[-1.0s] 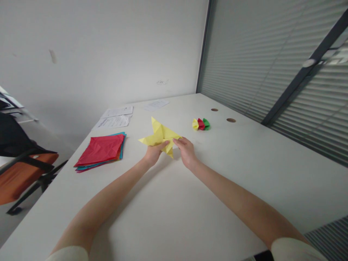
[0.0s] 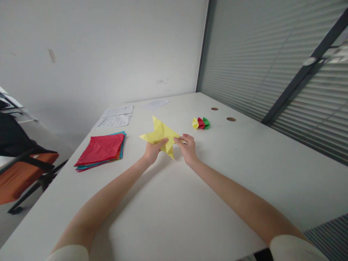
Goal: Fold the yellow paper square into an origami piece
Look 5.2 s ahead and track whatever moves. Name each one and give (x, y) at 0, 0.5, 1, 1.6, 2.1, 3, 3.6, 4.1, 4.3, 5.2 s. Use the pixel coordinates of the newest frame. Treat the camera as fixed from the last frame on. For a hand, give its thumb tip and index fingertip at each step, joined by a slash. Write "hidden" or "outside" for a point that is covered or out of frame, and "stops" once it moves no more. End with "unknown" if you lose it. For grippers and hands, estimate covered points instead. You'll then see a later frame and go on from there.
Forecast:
yellow origami paper: (162, 135) (165, 140) (168, 140) (170, 140) (170, 139) (168, 140) (168, 142) (168, 142) (168, 142) (165, 139)
left hand: (168, 140)/(165, 134) (170, 145)/(169, 139) (171, 147)/(171, 142) (171, 148)/(170, 139) (171, 147)/(170, 139) (170, 144)/(170, 142) (171, 146)/(170, 143) (171, 147)/(170, 143) (171, 147)/(170, 143) (167, 142)/(165, 141)
right hand: (174, 138)/(176, 140) (169, 148)/(172, 146) (171, 145)/(173, 144) (171, 147)/(171, 144) (171, 147)/(171, 144) (170, 150)/(170, 147) (169, 150)/(170, 148) (169, 151)/(170, 148) (169, 149)/(169, 147) (170, 148)/(174, 152)

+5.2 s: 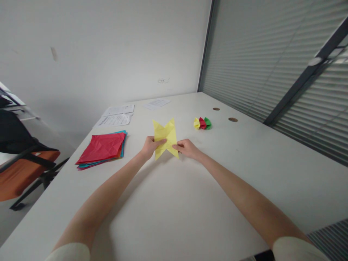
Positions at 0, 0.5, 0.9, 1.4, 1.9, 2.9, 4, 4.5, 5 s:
yellow origami paper: (166, 138) (168, 141) (168, 140) (171, 142) (175, 144) (178, 144) (176, 140) (174, 148) (176, 147)
left hand: (167, 141)/(166, 141) (169, 144)/(168, 143) (170, 143)/(168, 142) (173, 146)/(172, 145) (175, 150)/(174, 149) (174, 152)/(168, 153) (171, 146)/(170, 141) (165, 141)/(168, 141) (173, 159)/(174, 153)
right hand: (170, 147)/(175, 152) (171, 146)/(172, 148) (172, 146)/(176, 148) (171, 146)/(172, 145) (172, 145)/(172, 144) (175, 143)/(175, 142) (172, 143)/(173, 142) (181, 150)/(177, 149) (180, 156)/(178, 149)

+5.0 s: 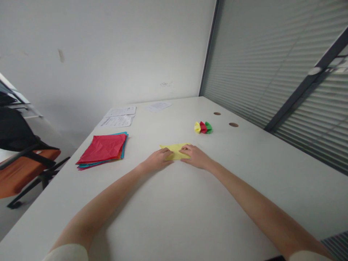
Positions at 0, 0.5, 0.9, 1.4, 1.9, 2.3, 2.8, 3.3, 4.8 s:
left hand: (173, 162)/(174, 156) (169, 161)/(171, 159) (168, 158)/(171, 155) (170, 161)/(173, 148) (167, 157)/(171, 158) (168, 158)/(171, 158) (169, 157)/(169, 159) (168, 157)/(168, 157) (168, 157)/(168, 156)
right hand: (181, 159)/(178, 152) (187, 158)/(184, 158) (189, 158)/(185, 153) (188, 151)/(187, 150) (187, 156)/(184, 156) (186, 158)/(183, 159) (186, 156)/(184, 157) stops

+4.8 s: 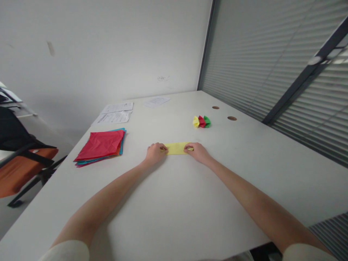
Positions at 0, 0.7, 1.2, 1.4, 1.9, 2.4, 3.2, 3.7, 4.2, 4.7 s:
yellow origami paper: (176, 149) (175, 148) (177, 148) (176, 148) (176, 148) (176, 148) (170, 158) (173, 150) (173, 155) (173, 155)
left hand: (166, 151)/(166, 151) (165, 152)/(163, 146) (175, 160)/(175, 157) (185, 169)/(180, 158) (185, 169)/(180, 157) (170, 152)/(166, 141) (171, 155)/(169, 144) (172, 149)/(174, 146) (173, 154)/(178, 149) (179, 154)/(177, 147)
right hand: (185, 150)/(184, 150) (184, 151)/(184, 149) (184, 151)/(183, 150) (184, 151)/(183, 150) (184, 151)/(184, 149) (184, 151)/(183, 150) (182, 154)/(176, 153) (194, 140)/(187, 129) (187, 148)/(184, 146) (182, 145)/(183, 145)

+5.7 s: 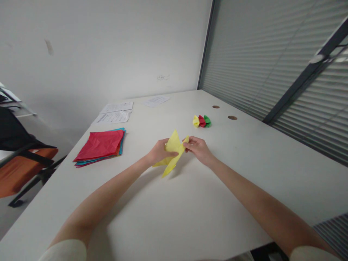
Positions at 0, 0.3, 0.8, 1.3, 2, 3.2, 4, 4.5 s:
left hand: (179, 155)/(177, 146) (179, 154)/(177, 147) (174, 156)/(174, 145) (166, 158)/(168, 153) (161, 152)/(161, 153) (161, 153)/(160, 152) (158, 152)/(158, 147) (161, 156)/(167, 156)
right hand: (183, 144)/(183, 143) (182, 143)/(184, 144) (180, 153)/(182, 151) (180, 147)/(183, 147) (180, 149)/(180, 152) stops

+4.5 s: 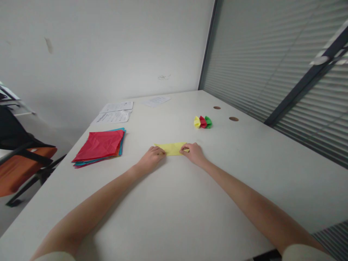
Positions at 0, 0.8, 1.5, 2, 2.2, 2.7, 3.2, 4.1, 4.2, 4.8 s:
left hand: (162, 157)/(168, 157) (160, 160)/(168, 157) (163, 157)/(166, 158) (170, 167)/(168, 157) (173, 170)/(168, 156) (175, 171)/(170, 156) (176, 171)/(171, 159) (181, 172)/(175, 159) stops

